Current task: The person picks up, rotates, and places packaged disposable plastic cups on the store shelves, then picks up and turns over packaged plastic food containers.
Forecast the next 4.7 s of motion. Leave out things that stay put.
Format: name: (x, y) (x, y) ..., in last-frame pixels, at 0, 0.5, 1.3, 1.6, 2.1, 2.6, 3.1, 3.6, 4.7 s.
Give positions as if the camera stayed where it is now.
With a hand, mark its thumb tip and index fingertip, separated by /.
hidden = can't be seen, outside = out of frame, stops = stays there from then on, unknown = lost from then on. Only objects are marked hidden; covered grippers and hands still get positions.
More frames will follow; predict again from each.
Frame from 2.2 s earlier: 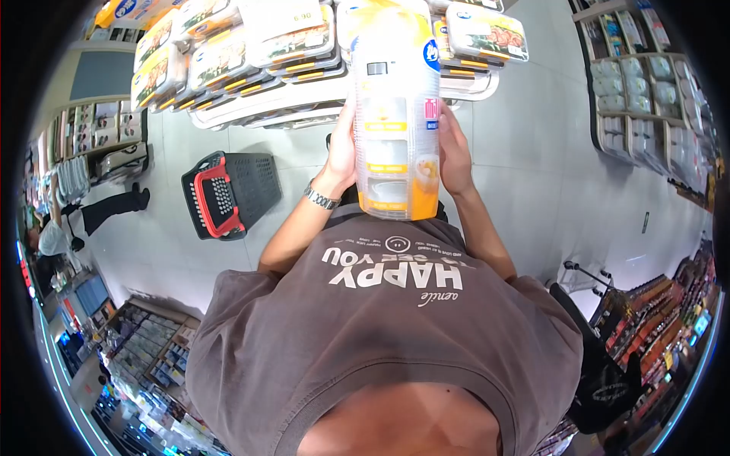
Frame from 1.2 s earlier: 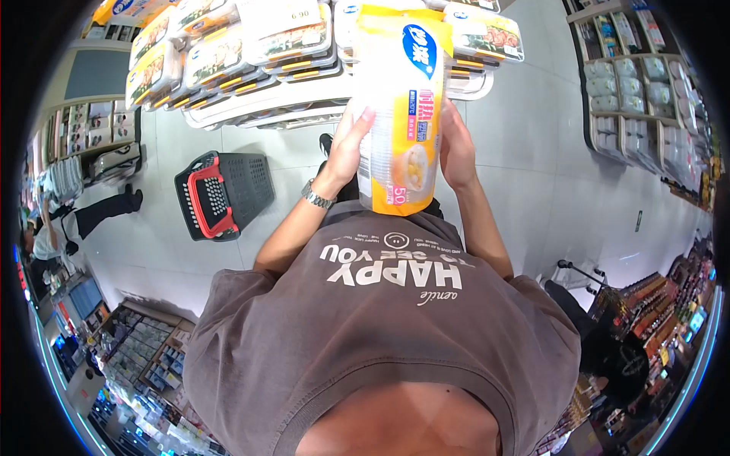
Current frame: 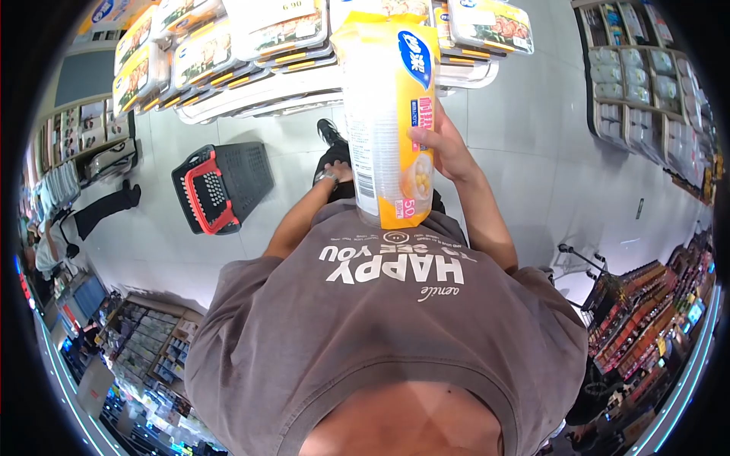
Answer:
yellow sleeve of clear plastic bowls: (390, 120) (377, 102) (373, 121) (376, 119) (386, 126) (393, 139) (386, 136) (423, 126) outside
left hand: (367, 173)/(361, 163) (341, 186)/(337, 172) (310, 122)/(358, 120) (337, 131)/(362, 118) (356, 132)/(350, 107) (360, 137)/(375, 119) (366, 136)/(368, 113) (392, 157)/(372, 116) unknown
right hand: (409, 132)/(408, 91) (393, 114)/(396, 74) (384, 129)/(390, 89) (384, 136)/(393, 96) (382, 150)/(421, 90) (410, 150)/(418, 103) (403, 151)/(433, 97) (437, 133)/(436, 99) (386, 1)/outside

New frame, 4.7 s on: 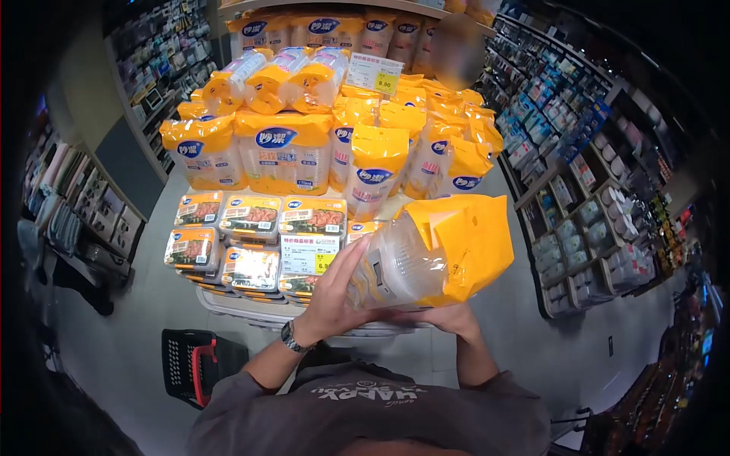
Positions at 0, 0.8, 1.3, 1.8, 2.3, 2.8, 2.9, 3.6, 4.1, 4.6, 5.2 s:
yellow sleeve of clear plastic bowls: (428, 253) (453, 46) (432, 42) (402, 54) hidden hidden hidden hidden hidden hidden hidden
yellow sleeve of clear plastic bowls: (236, 80) (236, 80) (236, 80) (236, 80) (236, 80) (236, 80) (236, 80) (240, 80) (240, 75) (213, 69) (223, 94)
wide yellow multipack of plastic cups: (205, 154) (205, 154) (205, 154) (205, 154) (205, 154) (205, 154) (205, 154) (205, 154) (205, 154) (205, 154) (202, 186)
left hand: (386, 311)/(365, 241) (420, 76)/(428, 13) (423, 51)/(425, 35) (408, 37)/(398, 31) (383, 49)/(382, 41) (384, 44)/(384, 40) (384, 41)/(384, 38) (224, 74)/(200, 71) (237, 80)/(206, 85) (189, 97)/(178, 96) (165, 183)/(156, 185)
right hand: (403, 314)/(410, 271) (447, 65)/(462, 50) (423, 62)/(430, 50) (408, 60)/(415, 55) (399, 56)/(400, 57) (399, 55)/(402, 55) (399, 55)/(402, 56) (400, 35)/(404, 17) (246, 95)/(245, 79) (209, 106)/(236, 84) (200, 119)/(214, 109)

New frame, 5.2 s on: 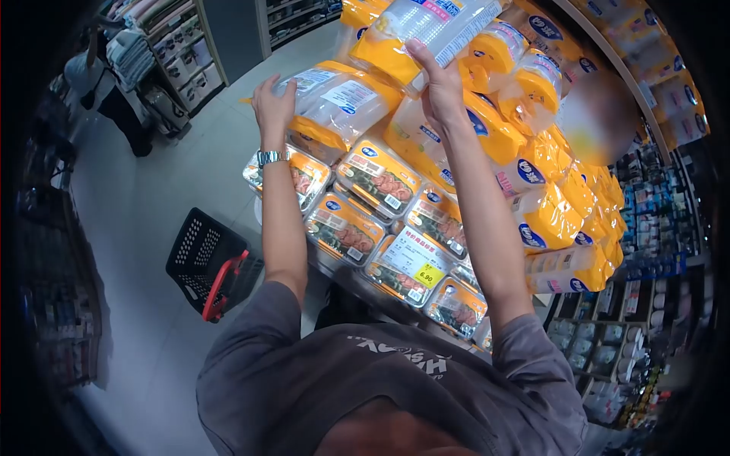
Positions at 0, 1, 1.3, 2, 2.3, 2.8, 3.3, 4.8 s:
yellow sleeve of clear plastic bowls: (433, 28) (471, 92) (475, 144) (496, 192) (497, 209) (495, 207) (494, 208) (490, 217)
wide yellow multipack of plastic cups: (333, 105) (323, 104) (339, 101) (358, 72) (352, 73) (354, 68) (362, 71) (358, 90)
left hand: (292, 81)/(276, 75) (307, 132)/(325, 104) (309, 110)/(331, 89) (371, 59)/(388, 26) (332, 70)/(305, 25) (327, 67)/(314, 48) (338, 65)/(325, 43) (295, 122)/(301, 124)
right hand: (412, 48)/(422, 42) (449, 149)/(461, 115) (456, 227)/(470, 179) (430, 238)/(464, 216) (417, 234)/(460, 221) (411, 225)/(459, 219) (405, 223)/(454, 218) (412, 226)/(454, 222)

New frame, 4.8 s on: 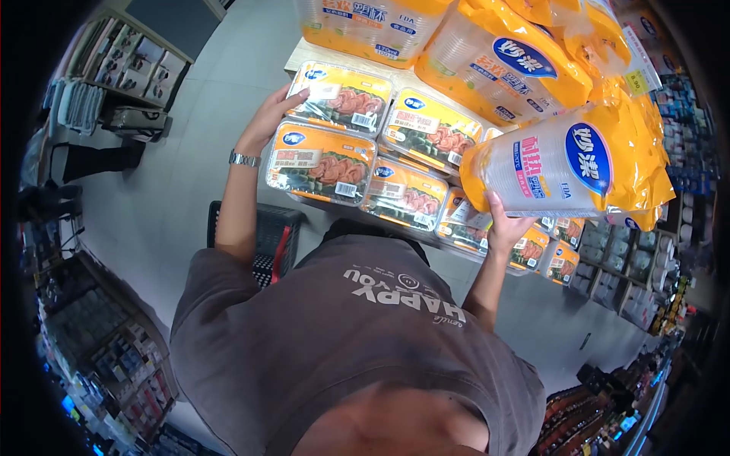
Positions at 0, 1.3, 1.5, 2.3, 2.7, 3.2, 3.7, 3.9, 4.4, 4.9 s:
yellow sleeve of clear plastic bowls: (559, 165) (543, 207) (504, 255) (507, 329) (512, 327) (510, 323) (504, 330) (503, 329) (512, 342) (503, 338)
left hand: (307, 92)/(313, 89) (381, 185)/(376, 113) (484, 285)/(486, 217) (502, 319)/(502, 303) (506, 322)/(507, 301) (503, 306)/(508, 295) (500, 313)/(506, 305) (497, 315)/(501, 302) (511, 344)/(516, 314) (508, 325)/(513, 315)
right hand: (490, 193)/(531, 181) (491, 276)/(499, 224) (478, 316)/(485, 265) (505, 353)/(519, 326) (519, 344)/(533, 319) (532, 336)/(535, 316) (530, 338)/(531, 321) (517, 342)/(527, 322) (510, 352)/(534, 321) (518, 343)/(518, 320)

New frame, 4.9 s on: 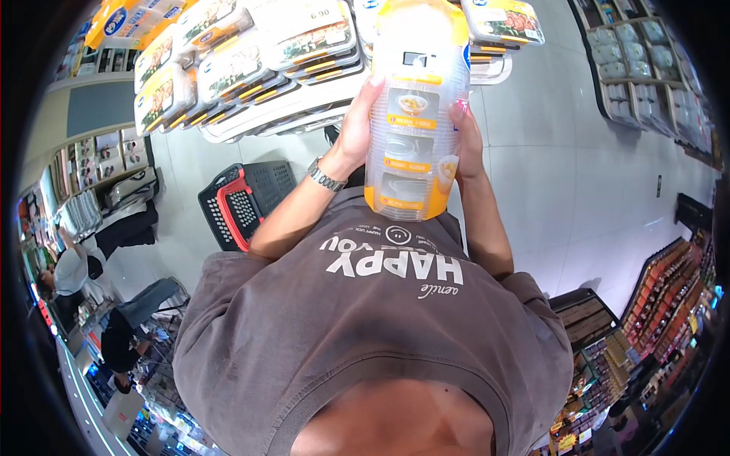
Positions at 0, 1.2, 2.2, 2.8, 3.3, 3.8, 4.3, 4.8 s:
yellow sleeve of clear plastic bowls: (416, 112) (428, 108) (405, 103) (401, 105) (403, 139) (371, 171) (323, 229) (321, 244)
left hand: (374, 76)/(405, 71) (394, 93)/(391, 62) (358, 59)/(404, 59) (366, 67)/(406, 67) (355, 91)/(398, 94) (321, 131)/(363, 128) (281, 217)/(297, 191) (284, 231)/(313, 217)
right hand: (450, 106)/(438, 82) (417, 134)/(477, 76) (442, 106)/(461, 67) (451, 107)/(468, 68) (454, 134)/(459, 100) (385, 192)/(424, 136) (331, 243)/(341, 201) (326, 264)/(339, 224)

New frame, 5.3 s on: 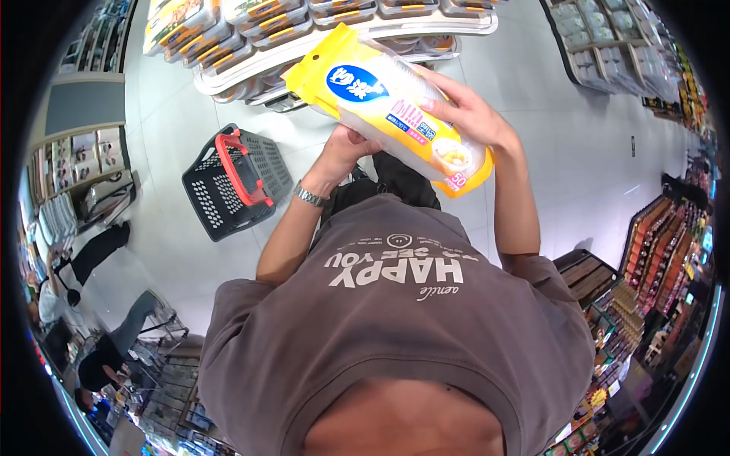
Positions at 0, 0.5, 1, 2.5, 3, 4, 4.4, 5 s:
yellow sleeve of clear plastic bowls: (394, 112) (392, 107) (428, 74) hidden hidden hidden hidden hidden
left hand: (381, 141)/(381, 116) (361, 116)/(351, 111) (394, 83)/(384, 66) unknown
right hand: (423, 105)/(412, 73) (419, 97)/(404, 78) (459, 70)/(440, 60) unknown

